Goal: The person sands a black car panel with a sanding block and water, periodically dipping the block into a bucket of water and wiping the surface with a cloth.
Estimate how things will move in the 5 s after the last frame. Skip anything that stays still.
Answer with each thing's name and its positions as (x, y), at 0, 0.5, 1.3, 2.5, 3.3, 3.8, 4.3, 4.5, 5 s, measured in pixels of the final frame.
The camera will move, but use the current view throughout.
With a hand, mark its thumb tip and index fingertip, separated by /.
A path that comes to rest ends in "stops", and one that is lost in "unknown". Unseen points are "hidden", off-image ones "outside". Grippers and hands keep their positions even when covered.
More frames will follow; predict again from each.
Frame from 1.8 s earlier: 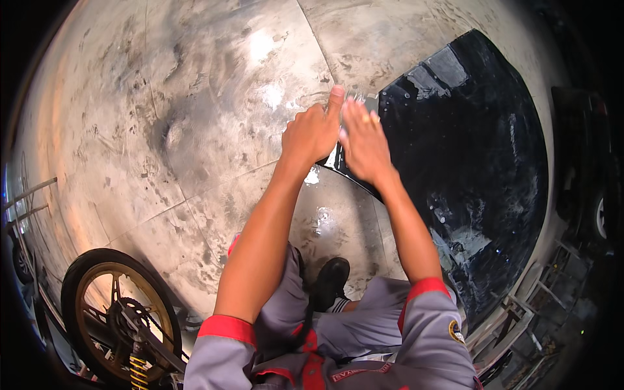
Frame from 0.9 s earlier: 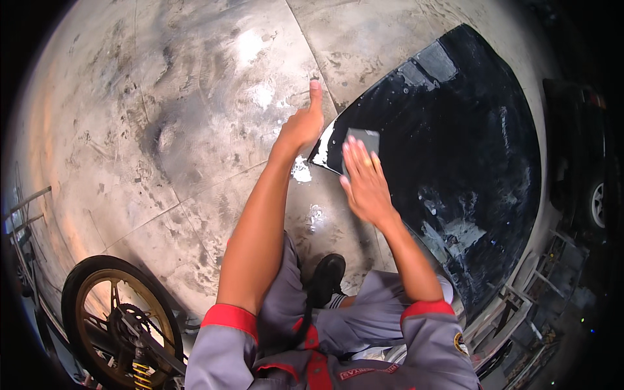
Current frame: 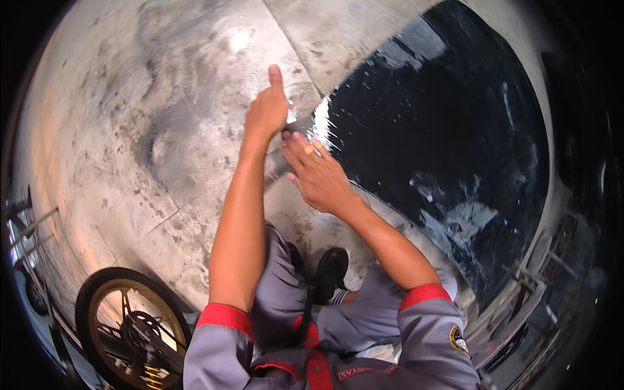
gray sanding block: (298, 137) (376, 138) (326, 155) (411, 97) (382, 88) (375, 162) (427, 187) (456, 183) (399, 125)
left hand: (275, 67)/(281, 99) (310, 112)/(299, 119) (303, 90)/(293, 122) (329, 107)/(305, 122) (311, 90)/(301, 98) (309, 113)/(286, 122) (297, 121)/(286, 120) (303, 124)/(291, 122) (297, 124)/(285, 124)
right hand: (298, 180)/(294, 146) (356, 166)/(364, 137) (315, 190)/(320, 157) (385, 110)/(401, 89) (359, 109)/(369, 84) (349, 191)/(360, 160) (403, 201)/(420, 180) (431, 188)/(451, 175) (368, 151)/(384, 123)

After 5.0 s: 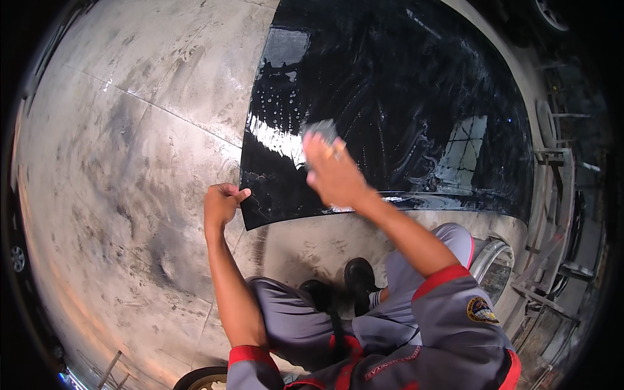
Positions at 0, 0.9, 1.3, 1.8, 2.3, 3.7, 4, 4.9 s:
gray sanding block: (321, 136) (336, 144) (375, 160) (387, 146) hidden hidden hidden hidden
gray plastic bucket: (491, 269) (491, 269) (491, 269) (482, 259) (473, 251) (455, 290) (405, 302) (237, 322)
left hand: (247, 191)/(239, 197) (241, 191)/(233, 195) (246, 190)/(236, 193) (260, 183)/(221, 168) (250, 198)/(218, 184) (156, 318)/(157, 317) (108, 284)/(111, 287) (69, 106)/(69, 113)
right hand: (311, 176)/(307, 145) (340, 171)/(329, 144) (368, 190)/(364, 161) (393, 165)/(380, 145) (480, 279)/(482, 270) (433, 303)/(443, 298) (369, 323)/(377, 323) (186, 305)/(200, 310)

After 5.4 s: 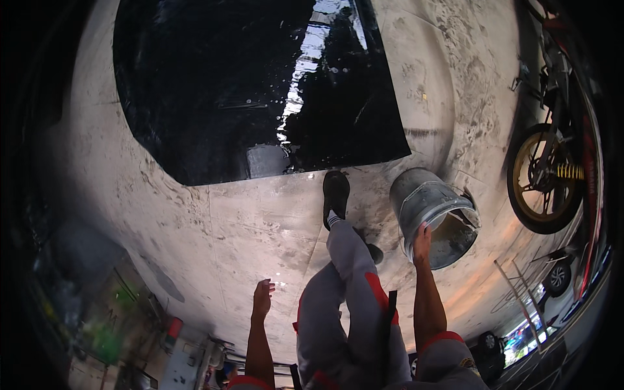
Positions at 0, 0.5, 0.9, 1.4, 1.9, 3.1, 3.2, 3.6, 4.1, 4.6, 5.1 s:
gray sanding block: hidden (418, 235) (423, 238) (432, 236) (442, 234) (393, 150) (368, 138) (363, 132) (317, 140) (397, 141) (381, 138)
left hand: (266, 281)/(270, 279) (221, 247)/(223, 247) (218, 236)/(218, 237) (272, 255)/(271, 253) (263, 250)/(262, 245) (151, 136)/(158, 134) (147, 139)/(155, 137) stops
right hand: (424, 222)/(423, 220) (428, 235)/(418, 231) (425, 230)/(425, 234) (425, 207)/(429, 207) (448, 233)/(446, 233) (372, 138)/(392, 135) (342, 130)/(365, 127) (332, 128)/(357, 124) (302, 143)/(319, 129) (374, 131)/(395, 126) (351, 128)/(374, 124)

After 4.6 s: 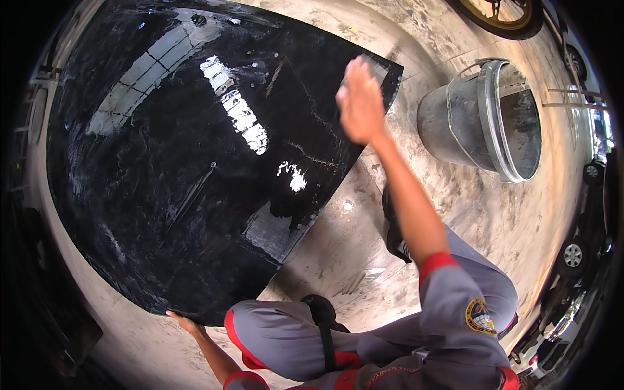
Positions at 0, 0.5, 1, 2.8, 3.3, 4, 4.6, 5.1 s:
gray sanding block: (371, 72) (355, 90) (339, 151) (378, 106) (382, 65) (295, 147) (351, 121) (310, 196)
right hand: (342, 90)/(351, 64) (320, 114)/(334, 86) (320, 163)/(330, 131) (353, 121)/(370, 97) (351, 84)/(363, 60) (289, 181)/(285, 150) (325, 150)/(335, 120) (298, 220)/(304, 186)

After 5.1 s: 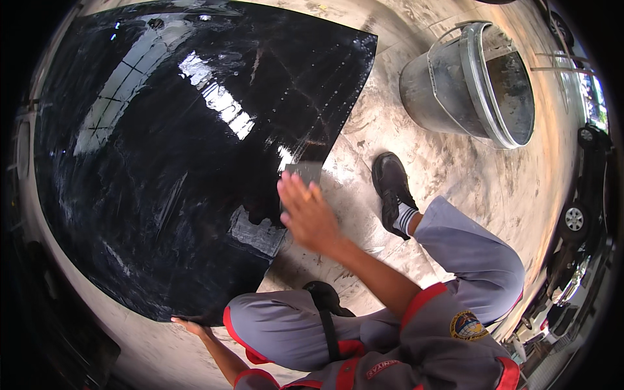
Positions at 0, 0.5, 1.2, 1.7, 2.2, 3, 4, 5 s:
gray sanding block: (301, 179) (366, 56) (338, 113) (367, 36) (385, 124) hidden hidden (483, 94)
gray plastic bucket: (469, 87) (469, 87) (469, 87) (469, 87) (469, 87) (475, 88) (459, 152) (449, 175)
right hand: (291, 205)/(293, 169) (332, 94)/(341, 65) (325, 127)/(333, 94) (328, 65)/(339, 37) (400, 146)/(377, 125) (505, 112)/(503, 114) (461, 138)/(459, 134) (458, 94)/(458, 75)

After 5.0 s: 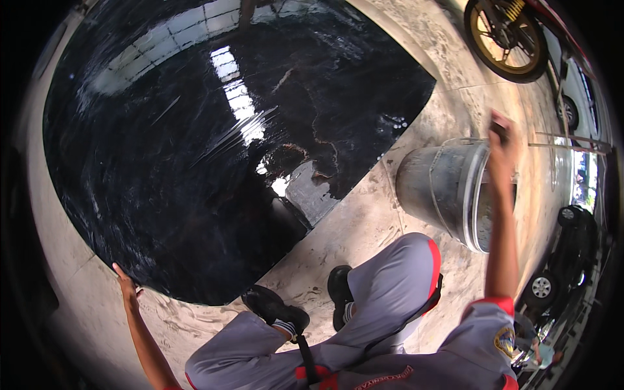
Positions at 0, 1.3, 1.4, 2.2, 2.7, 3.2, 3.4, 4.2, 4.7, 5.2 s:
gray sanding block: (500, 132) (331, 135) (400, 95) (421, 110) (375, 141) (389, 129) (422, 107) (378, 109) (268, 189) (275, 169)
left hand: (114, 264)/(124, 271) (113, 265)/(126, 259) (114, 262)/(127, 256) (113, 260)/(126, 254) (109, 266)/(122, 261) stops
right hand: (485, 129)/(487, 117) (311, 156)/(327, 127) (356, 112)/(375, 93) (392, 114)/(412, 103) (353, 148)/(372, 125) (368, 144)/(384, 121) (392, 114)/(411, 98) (346, 125)/(366, 104) (249, 212)/(259, 177) (268, 191)/(273, 158)

